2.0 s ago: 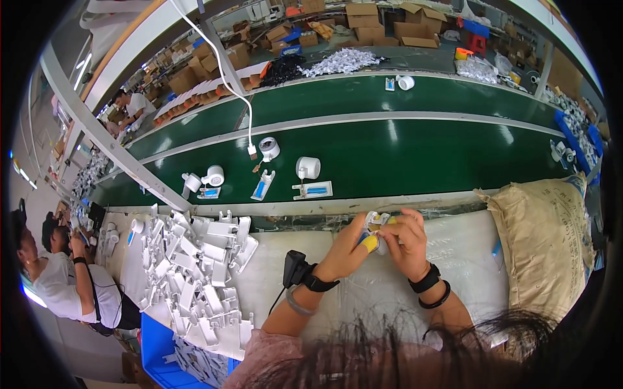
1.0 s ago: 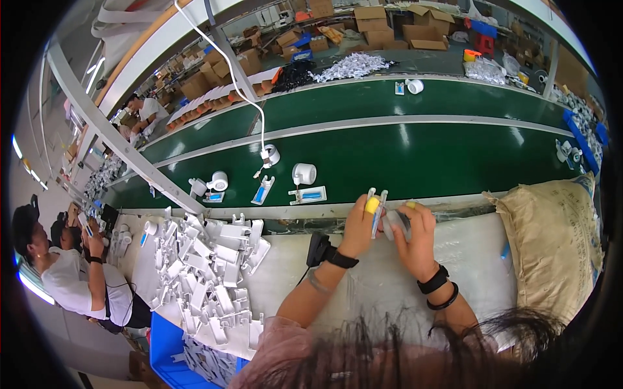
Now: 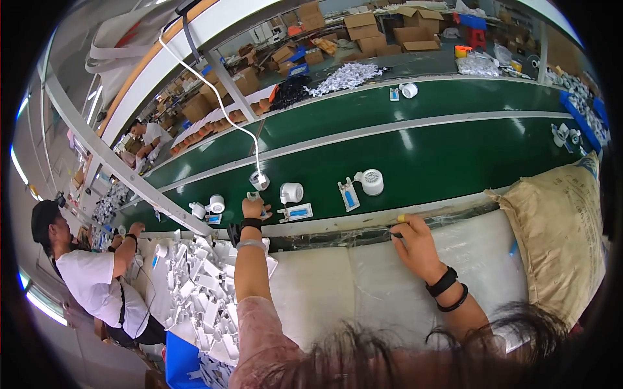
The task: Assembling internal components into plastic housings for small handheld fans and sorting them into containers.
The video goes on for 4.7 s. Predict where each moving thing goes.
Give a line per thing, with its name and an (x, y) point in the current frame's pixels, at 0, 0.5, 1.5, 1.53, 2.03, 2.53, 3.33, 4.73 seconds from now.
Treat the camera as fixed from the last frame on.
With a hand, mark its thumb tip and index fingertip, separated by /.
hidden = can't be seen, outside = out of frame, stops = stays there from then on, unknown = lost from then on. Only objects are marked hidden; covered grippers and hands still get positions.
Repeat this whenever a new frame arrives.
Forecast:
white handheld fan with blue battery: (257, 190) (327, 211) (330, 330) (328, 329) (289, 300) (270, 298) (260, 304) (249, 303)
left hand: (264, 199)/(263, 199) (325, 203)/(331, 196) (345, 282)/(347, 269) (346, 282)/(348, 269) (342, 275)/(347, 263) (344, 286)/(346, 265) (340, 291)/(344, 271) (332, 290)/(339, 276)
right hand: (399, 240)/(397, 230) (393, 244)/(396, 217) (362, 296)/(361, 295) (363, 294)/(364, 291) (364, 271)/(365, 270) (358, 282)/(356, 280) (357, 285)/(351, 283) (345, 290)/(341, 289)

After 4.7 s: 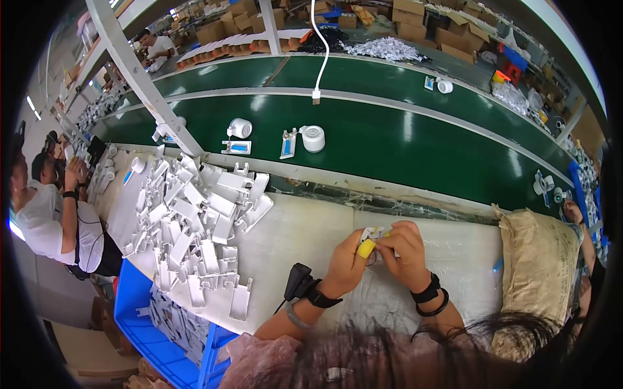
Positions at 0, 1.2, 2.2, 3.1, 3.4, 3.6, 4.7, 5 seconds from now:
white handheld fan with blue battery: (372, 241) (371, 238) (389, 253) (334, 244) (331, 240) (332, 240) (346, 239) (331, 236)
white plastic handle cover: (240, 300) (240, 300) (240, 300) (240, 300) (240, 300) (240, 300) (215, 294) (362, 266)
left hand: (367, 242)/(374, 230) (359, 244)/(363, 225) (372, 276)/(381, 260) (326, 217)/(333, 213) (325, 217)/(324, 210) (330, 219)/(319, 209) (339, 217)/(332, 210) (321, 215)/(323, 208)
right hand: (379, 245)/(380, 243) (392, 252)/(394, 214) (400, 244)/(399, 222) (369, 252)/(369, 226) (343, 276)/(346, 242) (336, 289)/(344, 246) (234, 319)/(233, 314) (368, 289)/(373, 281)

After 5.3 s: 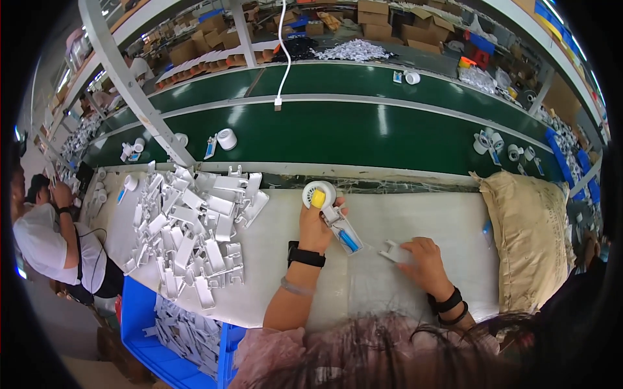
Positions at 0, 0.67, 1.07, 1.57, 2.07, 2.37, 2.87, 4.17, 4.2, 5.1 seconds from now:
white handheld fan with blue battery: (331, 214) (347, 212) (342, 211) (355, 208) (357, 211) (357, 211) (368, 209) (361, 207) (360, 208) (358, 212)
white plastic handle cover: (397, 254) (368, 232) (354, 232) (360, 228) (360, 233) (361, 235) (367, 231) (368, 245) (365, 247) (368, 233)
left hand: (319, 193)/(325, 188) (327, 198)/(321, 189) (327, 198)/(314, 190) (345, 205)/(317, 183) (349, 210)/(326, 176) (346, 212)/(327, 178) (352, 212)/(335, 185) (351, 213)/(324, 185) (350, 213)/(323, 186) (345, 208)/(323, 188)
right hand: (404, 265)/(406, 247) (367, 252)/(374, 227) (348, 248)/(358, 225) (349, 244)/(363, 218) (352, 246)/(352, 240) (351, 253)/(358, 237) (356, 252)/(370, 222) (358, 260)/(364, 229) (357, 260)/(363, 229) (356, 255)/(369, 224)

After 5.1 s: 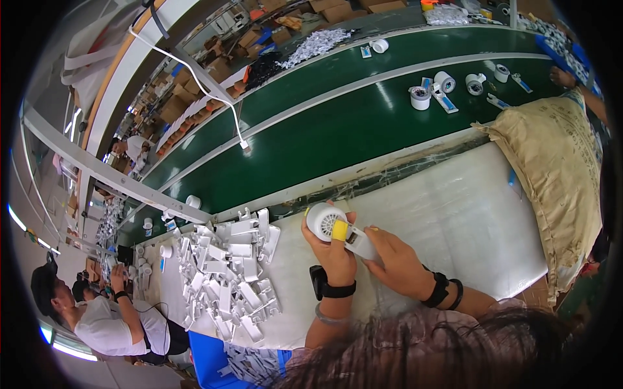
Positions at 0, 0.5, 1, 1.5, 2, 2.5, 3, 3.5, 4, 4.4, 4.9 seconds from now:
white handheld fan with blue battery: (339, 231) (345, 231) (348, 227) (331, 231) (347, 220) (354, 208) (282, 160) (285, 153) stops
white plastic handle cover: (362, 245) (364, 242) (372, 240) (360, 243) (370, 233) (372, 221) (289, 175) (289, 164) stops
white handheld fan with blue battery: (421, 95) (421, 95) (421, 95) (421, 95) (421, 95) (421, 95) (421, 95) (400, 95) (420, 180) (408, 238) (401, 243)
left hand: (339, 223)/(315, 209) (345, 225)/(320, 207) (354, 227)/(308, 204) (330, 227)/(309, 202) (332, 221)/(329, 206) (329, 208)/(323, 196) (277, 159)/(259, 154) (375, 125)/(362, 101) (388, 214)/(382, 177) (369, 231)/(359, 200) (382, 238)/(385, 223)
right hand: (370, 261)/(370, 229) (370, 259)/(371, 226) (370, 256)/(372, 225) (366, 264)/(371, 256) (367, 260)/(378, 248) (368, 252)/(376, 229) (368, 255)/(367, 235) (371, 258)/(370, 246) (404, 204)/(397, 200) (392, 223)/(385, 233) (393, 232)/(388, 245)

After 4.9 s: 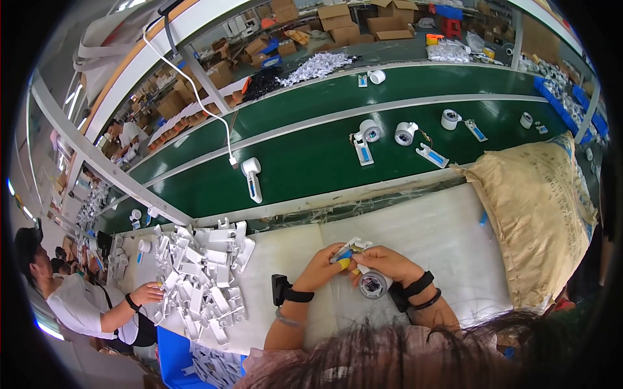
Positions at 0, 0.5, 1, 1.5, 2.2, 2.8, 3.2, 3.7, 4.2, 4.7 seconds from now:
white handheld fan with blue battery: (362, 269) (295, 180) (267, 162) (267, 162) (267, 162) (273, 154) (498, 116) (585, 195) stops
white handheld fan with blue battery: (366, 140) (366, 140) (358, 139) (362, 148) (360, 271) (387, 256) (391, 270) (374, 255) (375, 260) (354, 263)
left hand: (348, 262)/(353, 249) (282, 187)/(272, 173) (354, 157)/(340, 156) (353, 173)/(350, 160) (289, 198)/(287, 187) (269, 160)/(268, 159) (470, 110)/(481, 103) (538, 184)/(545, 170) (329, 208)/(336, 198) (352, 257)/(345, 236)
right hand: (358, 258)/(352, 270) (362, 243)/(362, 237) (357, 252)/(359, 244) (362, 248)/(364, 237) (354, 256)/(355, 251) (354, 256)/(357, 254) (347, 256)/(349, 252) (346, 262)/(339, 250) (357, 253)/(353, 247) (365, 250)/(361, 244)

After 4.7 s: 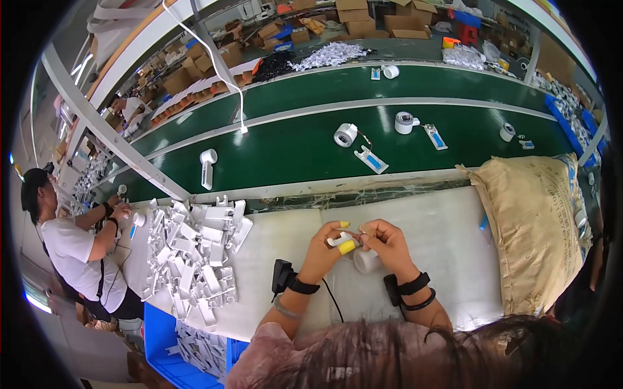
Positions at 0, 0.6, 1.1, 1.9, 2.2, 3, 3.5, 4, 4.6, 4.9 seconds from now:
white handheld fan with blue battery: (354, 249) (332, 255) (337, 251) (335, 244) (336, 242) (339, 242) (340, 242) (342, 185) (316, 165) (316, 165)
white handheld fan with blue battery: (357, 147) (357, 147) (357, 147) (357, 147) (357, 147) (357, 147) (357, 147) (357, 147) (273, 154) (291, 185)
left hand: (350, 244)/(345, 223) (336, 244)/(342, 231) (340, 239)/(351, 239) (340, 258)/(350, 237) (343, 258)/(350, 241) (351, 256)/(355, 238) (347, 252)/(353, 237) (326, 168)/(332, 169) (283, 157)/(282, 153) (296, 178)/(303, 174)
right hand: (364, 239)/(361, 232) (358, 269)/(352, 267) (367, 242)/(369, 239) (358, 252)/(358, 247) (358, 251)/(358, 247) (359, 250)/(359, 246) (357, 251)/(357, 247) (367, 239)/(367, 227) (357, 246)/(358, 239) (362, 244)/(361, 233)

